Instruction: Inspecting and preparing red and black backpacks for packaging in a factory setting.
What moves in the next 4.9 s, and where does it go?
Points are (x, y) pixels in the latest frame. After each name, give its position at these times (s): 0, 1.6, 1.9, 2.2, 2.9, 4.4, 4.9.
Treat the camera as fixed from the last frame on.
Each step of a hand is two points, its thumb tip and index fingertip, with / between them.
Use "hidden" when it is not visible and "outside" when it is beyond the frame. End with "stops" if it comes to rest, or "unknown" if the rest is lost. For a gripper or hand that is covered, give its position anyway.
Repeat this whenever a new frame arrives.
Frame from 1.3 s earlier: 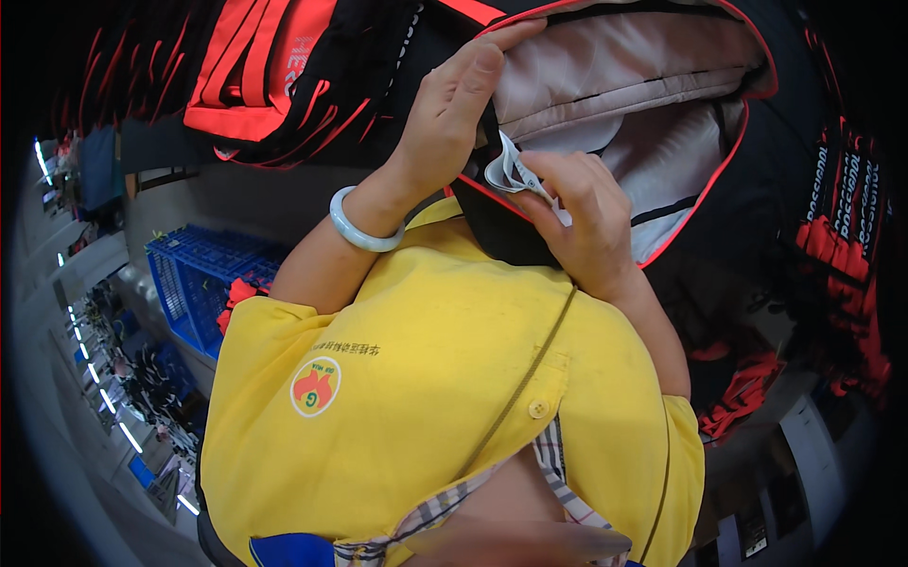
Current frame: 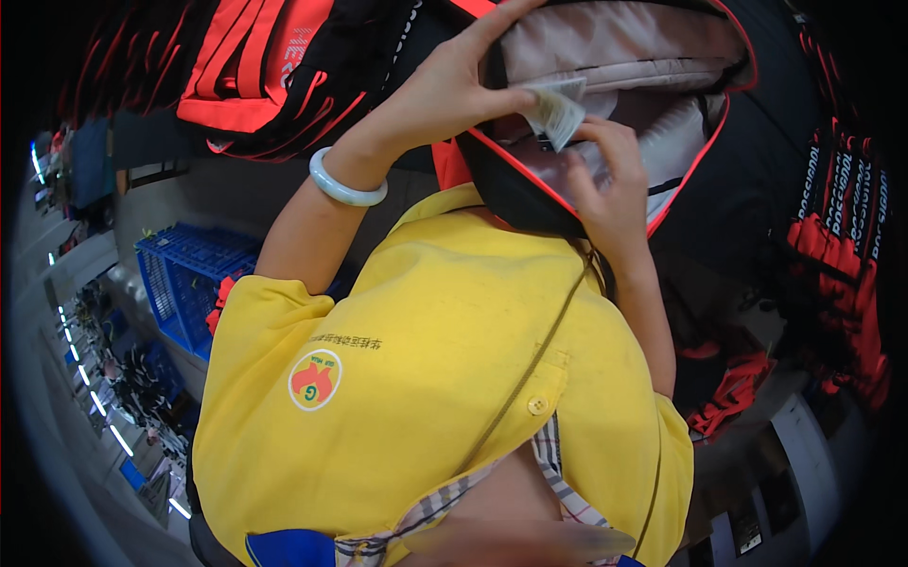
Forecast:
red and black backpack: (610, 113) hidden hidden (652, 82) (580, 107) (518, 75) (542, 80)

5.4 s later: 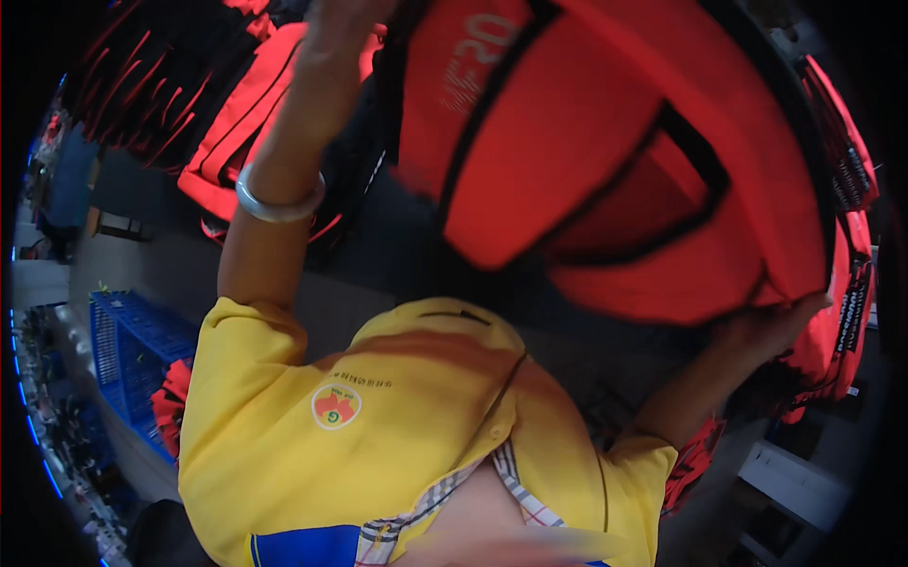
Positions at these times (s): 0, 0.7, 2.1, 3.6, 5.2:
red and black backpack: (610, 156) (562, 221) (576, 221) (466, 247) (547, 274)
left hand: outside (484, 73)/(516, 115) (564, 176)/(585, 98) (457, 194)/(470, 187) (501, 329)/(552, 323)
right hand: (826, 289)/(812, 253) (732, 217)/(711, 216) (744, 221)/(716, 219) (471, 318)/(449, 291) (641, 185)/(641, 182)

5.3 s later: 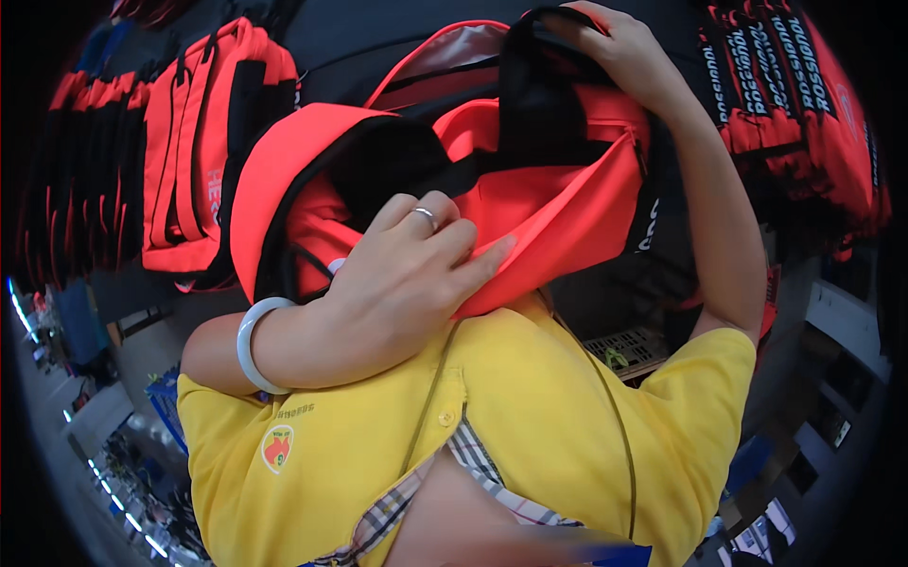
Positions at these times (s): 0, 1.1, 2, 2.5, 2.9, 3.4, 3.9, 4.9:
red and black backpack: (468, 173) (443, 181) (447, 190) (451, 200) (434, 207) (432, 203) (440, 211) (496, 194)
left hand: (446, 274)/(505, 240) (442, 269)/(481, 243) (450, 273)/(488, 241) (451, 281)/(482, 250) (446, 290)/(467, 263) (446, 291)/(471, 267) (447, 295)/(467, 279) (424, 220)/(471, 198)
right hand: (547, 15)/(551, 21) (481, 195)/(495, 188) (625, 189)/(622, 182) (493, 204)/(492, 193) (481, 207)/(485, 199) (498, 194)/(503, 187) (482, 210)/(485, 205) (654, 279)/(655, 287)

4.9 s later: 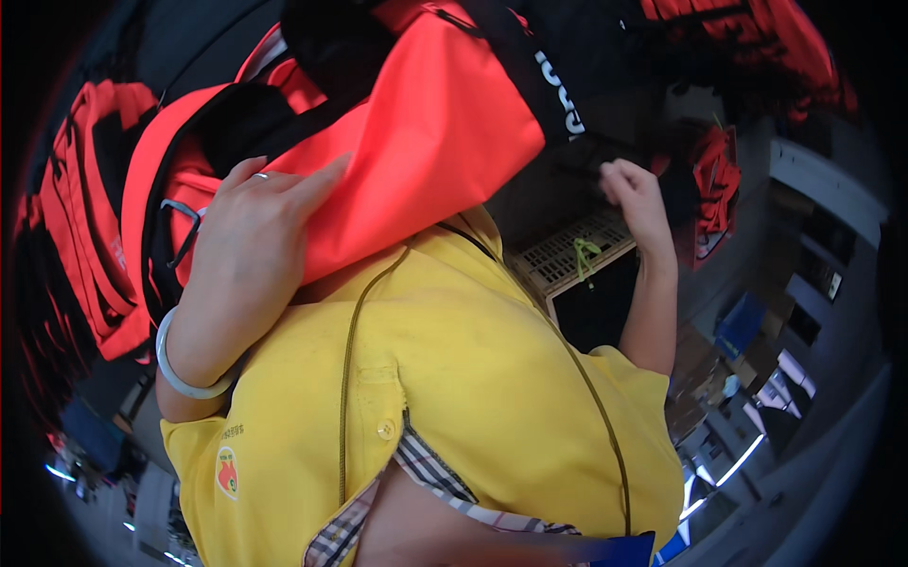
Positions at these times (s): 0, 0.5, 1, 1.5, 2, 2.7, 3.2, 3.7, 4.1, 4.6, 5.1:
red and black backpack: (369, 142) (342, 109) (334, 114) (359, 161) (393, 161) (358, 145) (355, 130) outside (357, 49) (365, 82) (353, 71)
left hand: (296, 207)/(342, 159) (295, 128)/(305, 95) (392, 223)/(420, 195) (439, 217)/(453, 172) (282, 99)/(331, 28) (201, 131)/(207, 97) (149, 121)/(148, 86) unknown
right hand: (600, 175)/(603, 183) (575, 151)/(574, 141) (502, 7)/outside (424, 53)/(463, 54) (449, 39)/(469, 54) (448, 34)/(458, 28) outside unknown

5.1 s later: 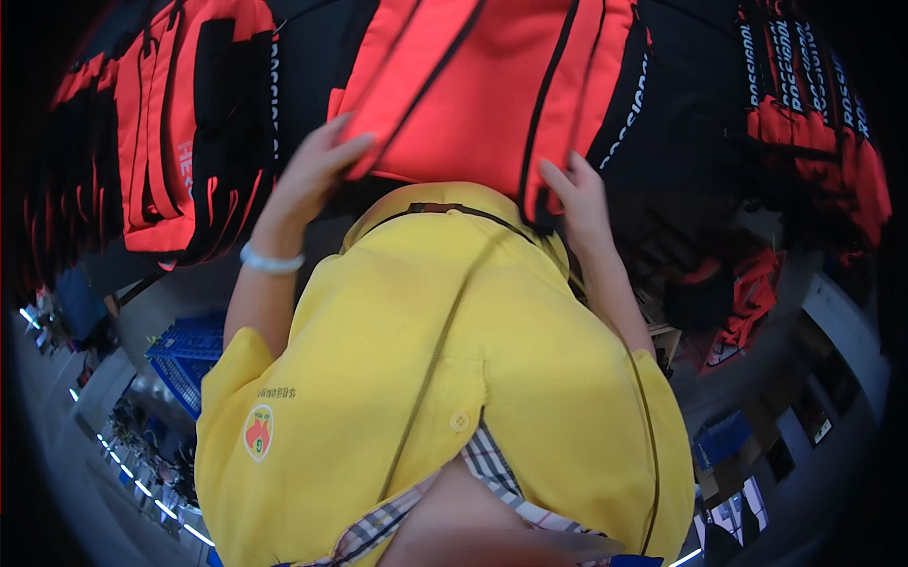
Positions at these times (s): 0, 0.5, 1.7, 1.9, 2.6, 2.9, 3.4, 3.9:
red and black backpack: (490, 85) (480, 76) (476, 67) (477, 65) (466, 78) (466, 78) (475, 69) (473, 65)
left hand: (372, 135)/(377, 115) (357, 123)/(352, 117) (331, 232)/(313, 216) (314, 233)/(300, 226) (410, 184)/(434, 136) (411, 176)/(436, 138) (372, 205)/(392, 190) (462, 214)/(462, 193)
right hand: (542, 159)/(542, 151) (573, 161)/(569, 147) (560, 242)/(577, 234) (570, 246)/(579, 244) (503, 195)/(497, 163) (492, 207)/(508, 151) (508, 229)/(502, 193) (453, 223)/(440, 209)

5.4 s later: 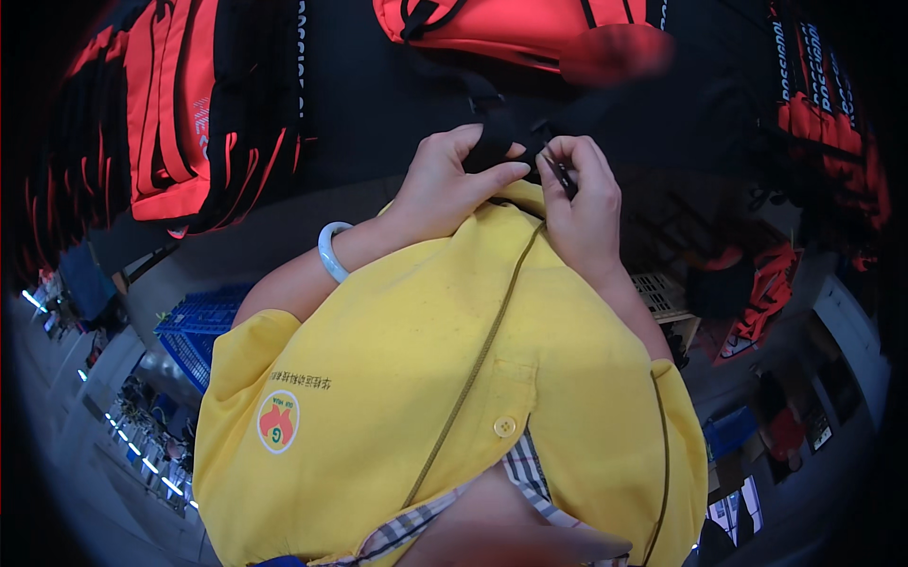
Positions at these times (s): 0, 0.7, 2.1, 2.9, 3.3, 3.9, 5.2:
red and black backpack: (518, 31) (522, 34) (517, 33) (515, 38) (515, 31) (515, 19) (499, 23)
small black thread snips: (559, 173) (594, 165) (585, 182) (574, 193) (599, 181) (549, 150) (547, 168)
left hand: (519, 171)/(515, 155) (531, 162)/(520, 153) (513, 148)/(515, 143) (510, 166)/(513, 140) (492, 152)/(521, 147) (490, 169)/(504, 156) (468, 181)/(484, 166)
right hand: (542, 158)/(553, 151) (544, 155)/(554, 142) (560, 176)/(585, 169) (555, 189)/(577, 183) (572, 176)/(596, 163) (525, 156)/(557, 142) (517, 169)/(546, 158)

